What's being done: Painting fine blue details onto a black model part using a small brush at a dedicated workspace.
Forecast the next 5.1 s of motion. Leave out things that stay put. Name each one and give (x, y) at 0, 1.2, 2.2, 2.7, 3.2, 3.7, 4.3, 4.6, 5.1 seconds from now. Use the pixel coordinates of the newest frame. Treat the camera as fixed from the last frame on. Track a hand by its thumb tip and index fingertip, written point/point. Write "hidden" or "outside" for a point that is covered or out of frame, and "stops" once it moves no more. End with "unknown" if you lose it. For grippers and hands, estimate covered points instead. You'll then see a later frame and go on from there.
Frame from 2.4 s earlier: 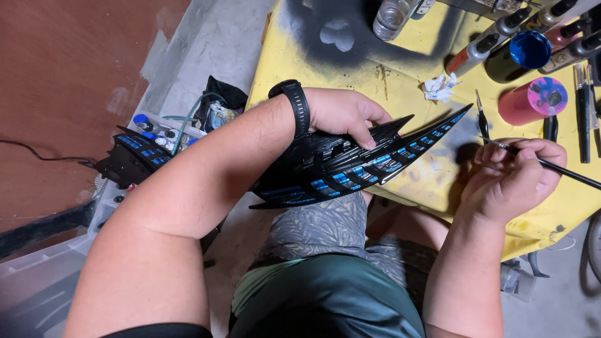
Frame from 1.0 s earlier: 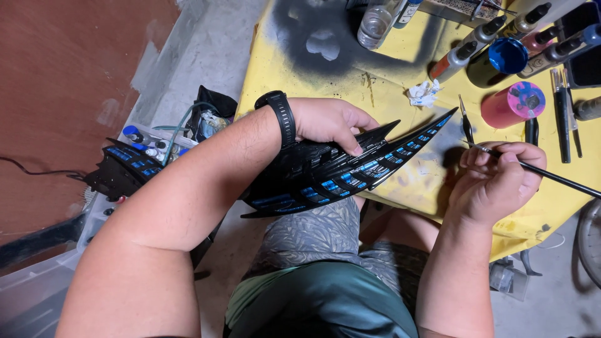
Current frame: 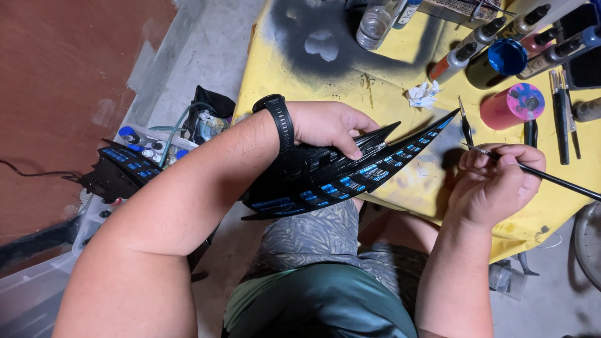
long black fine-tipped paintbrush: (535, 173) (522, 167) (524, 168) (525, 168) (563, 190) outside outside (513, 207) (435, 211)
left hand: (357, 157)/(382, 143) (356, 159)/(382, 141) (356, 158)/(382, 140) (357, 158)/(382, 142) (361, 154)/(382, 138) (370, 157)/(384, 128) (368, 158)/(383, 129) (363, 152)/(382, 135) (367, 154)/(380, 124)
right hand: (503, 159)/(505, 158) (501, 158)/(501, 156) (501, 158)/(501, 157) (501, 158)/(502, 157) (533, 167)/(542, 161) (570, 117)/(575, 115) (579, 117)/(580, 118) (481, 177)/(488, 177) (400, 197)/(404, 194)

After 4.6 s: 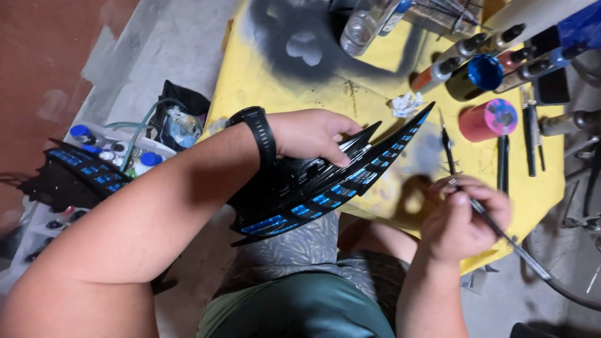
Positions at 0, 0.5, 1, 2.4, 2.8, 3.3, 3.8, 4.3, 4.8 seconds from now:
long black fine-tipped paintbrush: (492, 224) (417, 227) (402, 229) (395, 228) (394, 228) (393, 228) (393, 228) (393, 229) (430, 223)
left hand: (345, 164)/(364, 145) (350, 167)/(363, 134) (349, 168)/(363, 136) (353, 165)/(364, 131) (353, 165)/(365, 132) stops
right hand: (462, 193)/(469, 193) (383, 212)/(387, 208) (370, 210)/(373, 207) (364, 205)/(365, 201) (363, 205)/(364, 201) (363, 205)/(364, 200) (364, 206)/(365, 201) (365, 206)/(365, 201) (396, 210)/(396, 206)

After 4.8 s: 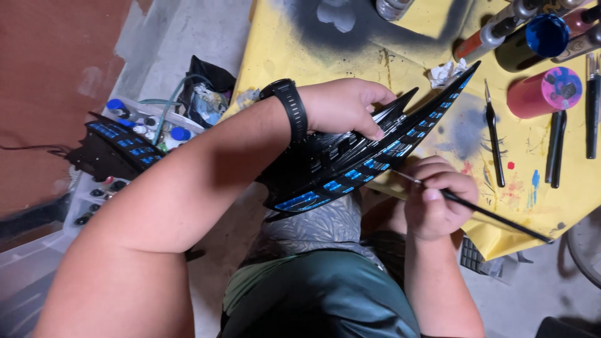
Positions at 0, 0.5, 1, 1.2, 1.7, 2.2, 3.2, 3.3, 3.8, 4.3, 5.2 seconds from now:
black wing-shaped model part with blue details: (347, 156) (347, 156) (348, 158) (349, 155) (347, 157) (346, 157) (304, 192) (306, 194) (305, 206) (290, 168) (168, 30)
long black fine-tipped paintbrush: (465, 203) (545, 203) (548, 191) (552, 193) (561, 198) (566, 197) (541, 186) (542, 186) (542, 186) (540, 186) (493, 154)
left hand: (380, 141)/(397, 109) (378, 137)/(396, 111) (378, 136)/(399, 118) (380, 136)/(401, 116) (379, 136)/(403, 115) (371, 128)/(397, 94) (262, 195)/(238, 110) (265, 197)/(241, 106) (269, 217)/(240, 111) (252, 157)/(221, 97) (98, 35)/(92, 55)
right hand: (427, 189)/(427, 185) (524, 190)/(525, 187) (526, 180)/(527, 179) (521, 181)/(527, 180) (521, 184)/(527, 181) (516, 179)/(522, 183) (511, 176)/(515, 184) (511, 176)/(515, 183) (509, 175)/(513, 181) (512, 175)/(516, 181) (495, 153)/(491, 159)

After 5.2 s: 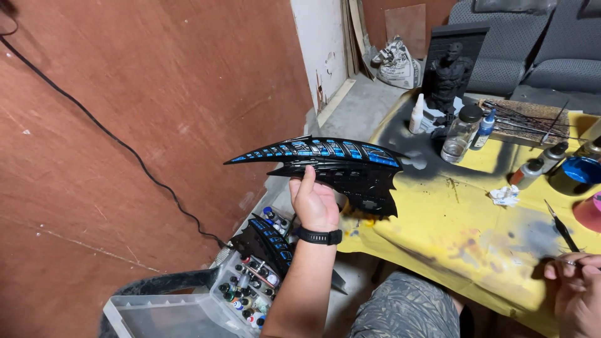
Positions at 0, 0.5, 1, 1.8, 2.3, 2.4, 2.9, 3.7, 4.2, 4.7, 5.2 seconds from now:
black wing-shaped model part with blue details: (334, 167) (332, 168) (341, 167) (314, 113) (312, 134) (313, 136) (319, 153) (323, 150) (362, 127) (385, 131) (385, 135)
long black fine-tipped paintbrush: (580, 266) (579, 265) (599, 271) outside outside stops
left hand: (309, 169)/(304, 175) (306, 167)/(302, 172) (313, 159)/(307, 154) (320, 92)/(330, 82) (309, 107)/(304, 104) (309, 108)/(299, 106) (315, 127)/(305, 123) (322, 121)/(315, 116) (370, 99)/(365, 95) (400, 107)/(401, 102) (400, 112)/(401, 107)
right hand: (584, 266)/(580, 270) (582, 267)/(584, 264) (574, 267)/(581, 265) (571, 259)/(570, 263) (573, 263)/(572, 265) (574, 264)/(572, 265) (569, 269)/(573, 268) (570, 268)/(571, 267) (572, 269)/(574, 269) stops

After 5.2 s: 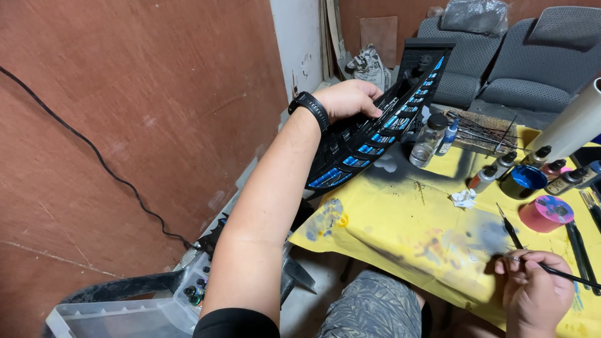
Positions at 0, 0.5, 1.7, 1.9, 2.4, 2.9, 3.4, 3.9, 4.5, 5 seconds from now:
black wing-shaped model part with blue details: (363, 136) (363, 138) (367, 145) (377, 147) (377, 159) (333, 151) (339, 167) (361, 170) (352, 175) (343, 182)
long black fine-tipped paintbrush: (558, 273) (558, 273) (556, 272) (557, 271) (562, 272) (569, 275) (565, 274) (567, 275) (576, 276) outside
left hand: (378, 115)/(380, 110) (377, 118)/(380, 113) (384, 125)/(385, 122) (393, 126)/(394, 121) (392, 134)/(394, 130) (340, 116)/(342, 107) (341, 137)/(330, 128) (363, 143)/(357, 145) (354, 145)/(343, 144) (318, 171)/(318, 175)
right hand: (523, 263)/(526, 263) (524, 263)/(526, 263) (523, 262)/(528, 262) (521, 261)/(526, 261) (521, 263)/(524, 262) (520, 258)/(522, 259) (520, 258)/(521, 259) (524, 259)/(524, 261) (530, 259)/(529, 260) outside

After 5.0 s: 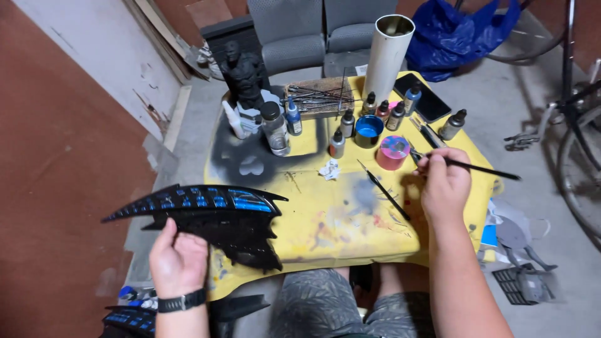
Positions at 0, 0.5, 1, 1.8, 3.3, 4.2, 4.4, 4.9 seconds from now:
black wing-shaped model part with blue details: (210, 214) (249, 217) (264, 220) (282, 233) (307, 282) (310, 277) (307, 274) (309, 271)
long black fine-tipped paintbrush: (466, 166) (444, 149) (449, 158) (410, 245) (399, 328) (389, 321) (389, 316) (399, 313)
left hand: (174, 218)/(175, 224) (215, 226)/(218, 242) (227, 232)/(244, 243) (294, 269)/(298, 278) (337, 305)/(349, 266) (340, 296)/(345, 272) (337, 288)/(362, 268) (339, 282)/(366, 262)
right hand: (439, 155)/(436, 154) (421, 145)/(418, 146) (433, 155)/(432, 151) (372, 238)/(397, 217) (369, 306)/(370, 300) (355, 292)/(358, 288) (352, 286)/(354, 281) (357, 280)/(358, 276)

